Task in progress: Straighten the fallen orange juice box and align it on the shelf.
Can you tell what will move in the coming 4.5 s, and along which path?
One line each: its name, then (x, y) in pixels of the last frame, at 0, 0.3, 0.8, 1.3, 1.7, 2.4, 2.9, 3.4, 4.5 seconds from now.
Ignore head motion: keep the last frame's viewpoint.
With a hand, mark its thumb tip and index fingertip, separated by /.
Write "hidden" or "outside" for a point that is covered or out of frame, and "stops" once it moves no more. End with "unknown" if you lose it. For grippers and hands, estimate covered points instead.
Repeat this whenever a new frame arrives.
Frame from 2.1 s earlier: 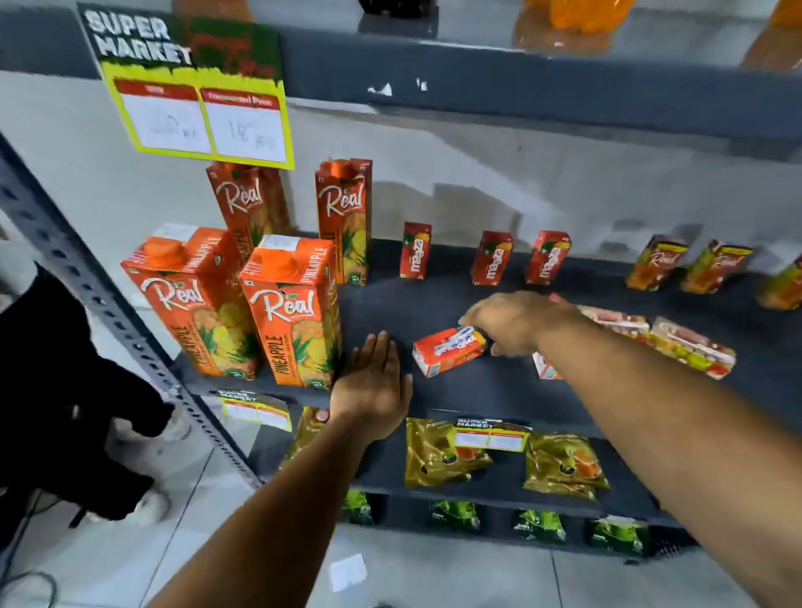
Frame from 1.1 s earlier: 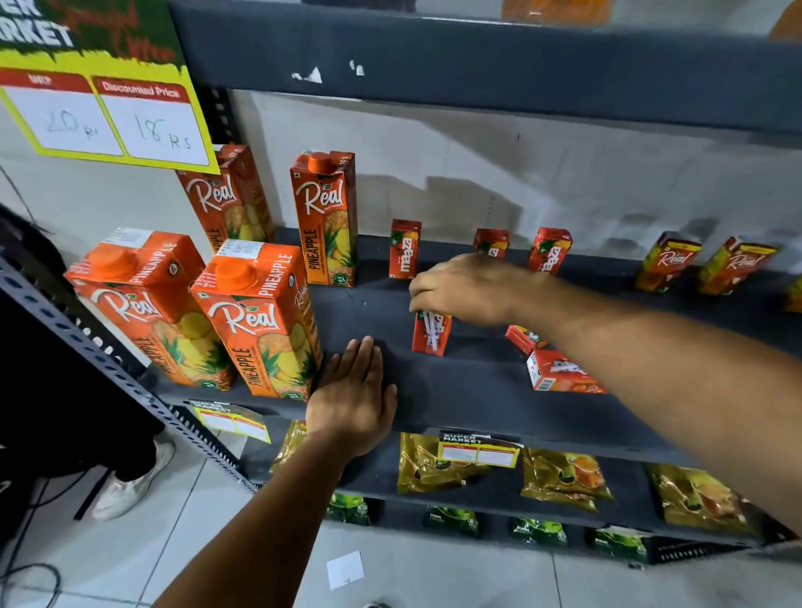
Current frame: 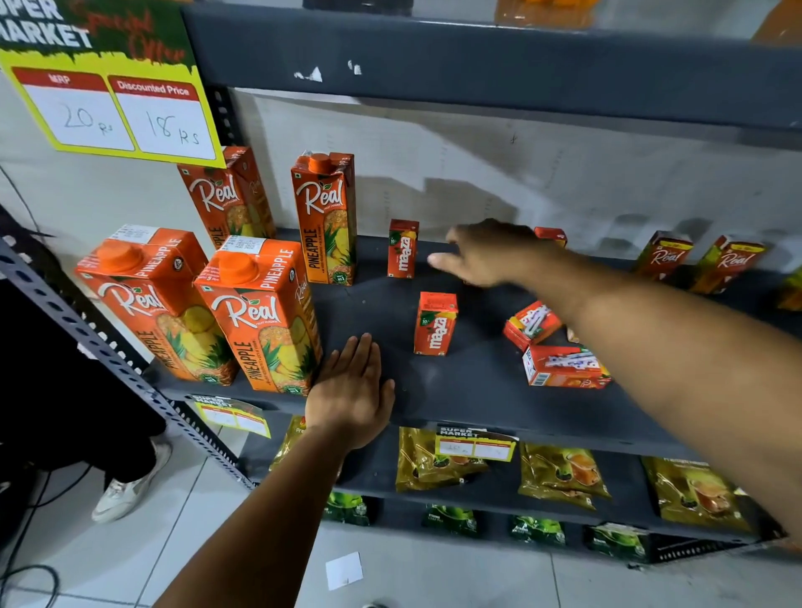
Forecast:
small orange Maaza juice box: (533, 325) (533, 327) (518, 309) (495, 319) (497, 325) (485, 331) stops
small orange Maaza juice box: (566, 366) (566, 366) (566, 366) (566, 366) (566, 366) (566, 366) (566, 366) (568, 370) (547, 338)
right hand: (443, 268)/(462, 257) (547, 328)/(522, 309) (520, 322)/(520, 291) (466, 322)/(512, 316) (464, 341)/(517, 337) (492, 336)/(478, 294) (531, 306)/(483, 278) (591, 383)/(568, 349) (543, 330)/(545, 286)

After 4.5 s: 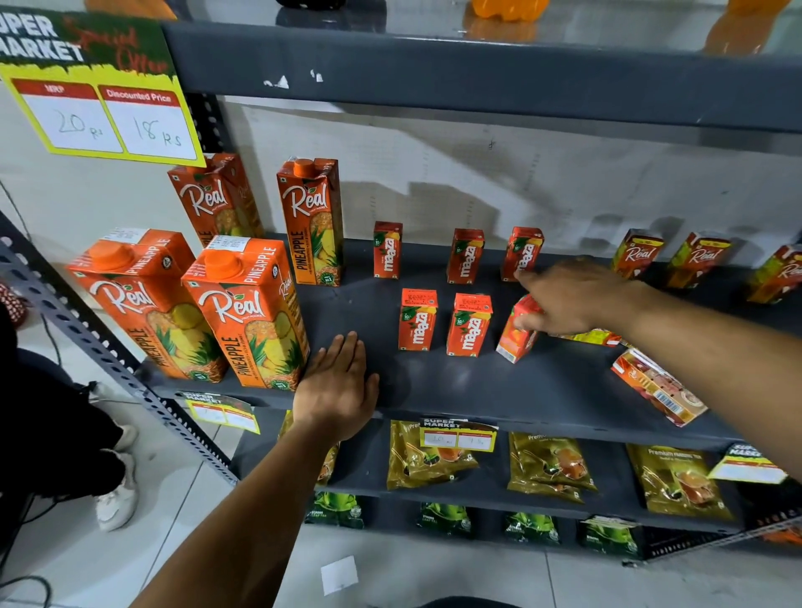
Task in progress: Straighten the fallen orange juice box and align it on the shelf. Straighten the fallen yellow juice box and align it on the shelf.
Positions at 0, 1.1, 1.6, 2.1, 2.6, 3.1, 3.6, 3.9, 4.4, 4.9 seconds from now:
small yellow Real juice box: hidden (680, 345) (731, 337) (739, 340) (730, 336) (745, 341) (739, 336) stops
small yellow Real juice box: (658, 386) (658, 386) (658, 386) (658, 386) (658, 386) (658, 386) (654, 376) (705, 400) outside outside
left hand: (375, 372)/(358, 339) (616, 393)/(584, 358) (619, 393)/(587, 356) (620, 394)/(587, 356) (620, 394)/(587, 356) (620, 394)/(587, 357) (618, 393)/(586, 356) (622, 394)/(586, 358) (634, 393)/(604, 355) (639, 393)/(605, 355)
right hand: (518, 322)/(521, 281) (699, 373)/(692, 335) (756, 323)/(713, 308) (767, 317)/(707, 304) (757, 332)/(720, 300) (729, 308)/(779, 309) (654, 400)/(676, 362) (732, 428)/(734, 410) (776, 355)/outside outside

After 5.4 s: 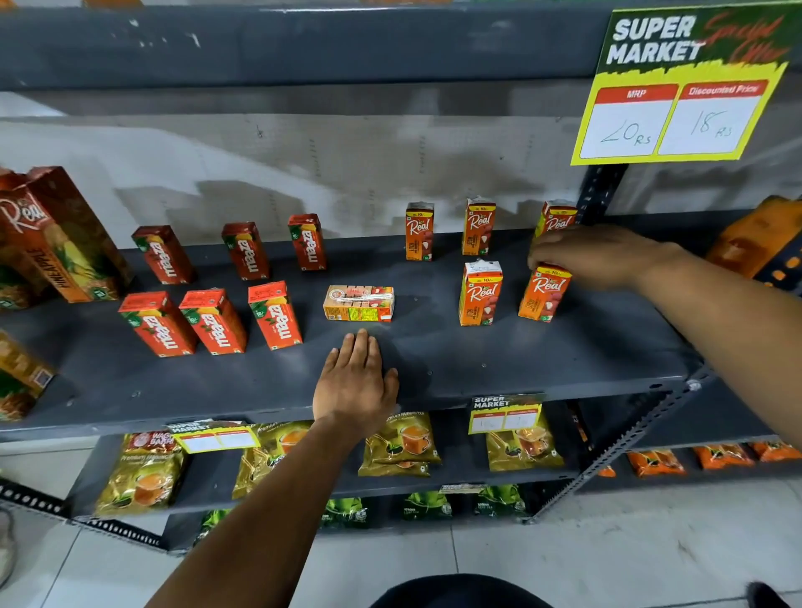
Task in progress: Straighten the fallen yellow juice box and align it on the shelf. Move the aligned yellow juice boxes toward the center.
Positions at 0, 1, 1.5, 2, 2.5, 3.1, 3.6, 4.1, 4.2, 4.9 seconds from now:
small yellow Real juice box: (480, 293) (480, 293) (480, 293) (480, 293) (480, 293) (480, 293) (480, 293) (479, 295) (481, 295) (524, 336)
small yellow Real juice box: (544, 292) (527, 291) (527, 291) (527, 291) (527, 291) (527, 291) (533, 289) (515, 287) (515, 288) (565, 326)
small yellow Real juice box: (358, 303) (355, 304) (366, 294) (401, 306) (407, 305) (409, 295) (426, 291) (444, 294) (444, 294) (479, 333)
left hand: (392, 365)/(371, 332) (354, 367)/(331, 334) (354, 367)/(331, 335) (354, 366)/(330, 335) (355, 367)/(332, 335) (391, 353)/(352, 312) (430, 323)/(421, 299) (470, 325)/(446, 299) (471, 325)/(447, 300) (501, 373)/(478, 334)
right hand: (570, 277)/(535, 271) (376, 319)/(376, 294) (393, 300)/(378, 267) (406, 290)/(382, 293) (389, 290)/(420, 275) (559, 279)/(580, 228) (526, 321)/(524, 295) (489, 332)/(489, 289) (490, 335)/(488, 291) (531, 371)/(531, 340)

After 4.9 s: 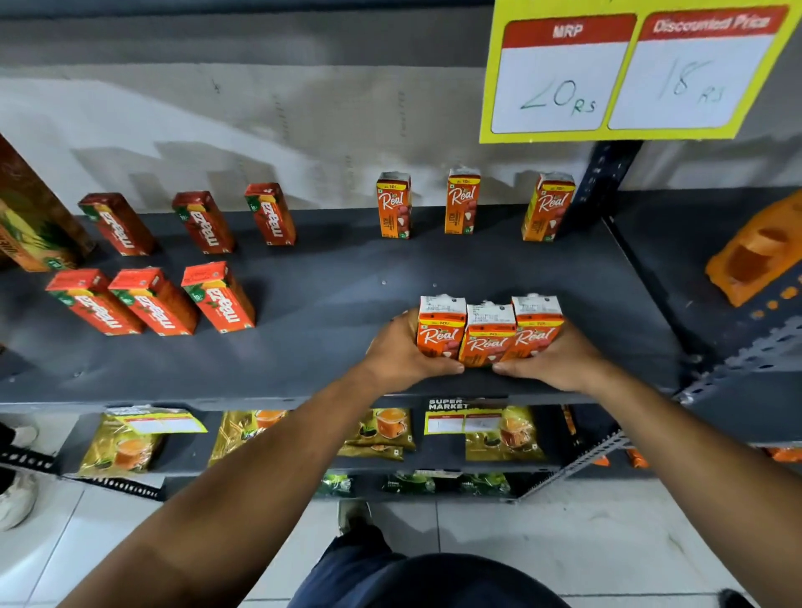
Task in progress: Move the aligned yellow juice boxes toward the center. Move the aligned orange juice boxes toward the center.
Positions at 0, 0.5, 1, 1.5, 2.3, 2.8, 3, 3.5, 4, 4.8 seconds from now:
small orange Maaza juice box: (95, 302) (95, 302) (95, 302) (95, 302) (95, 302) (95, 302) (95, 302) (111, 299) (91, 342) (74, 348)
small orange Maaza juice box: (153, 301) (153, 301) (153, 301) (153, 301) (153, 301) (153, 301) (153, 301) (161, 301) (146, 341) (130, 348)
small orange Maaza juice box: (218, 296) (218, 296) (218, 296) (218, 296) (218, 296) (218, 296) (218, 296) (212, 298) (202, 336) (188, 345)
left hand: (461, 373)/(445, 326) (451, 376)/(444, 327) (470, 365)/(446, 326) (472, 378)/(445, 333) (347, 389)/(329, 335) (52, 331)/outside (88, 333)/(70, 276) (139, 331)/(137, 290) (122, 379)/(126, 337) (96, 395)/(119, 329)
right hand: (495, 373)/(499, 338) (497, 373)/(497, 335) (493, 369)/(496, 327) (496, 381)/(499, 334) (490, 462)/(488, 436) (283, 366)/(283, 308) (244, 331)/(264, 261) (184, 336)/(185, 293) (162, 385)/(163, 346) (139, 398)/(173, 326)

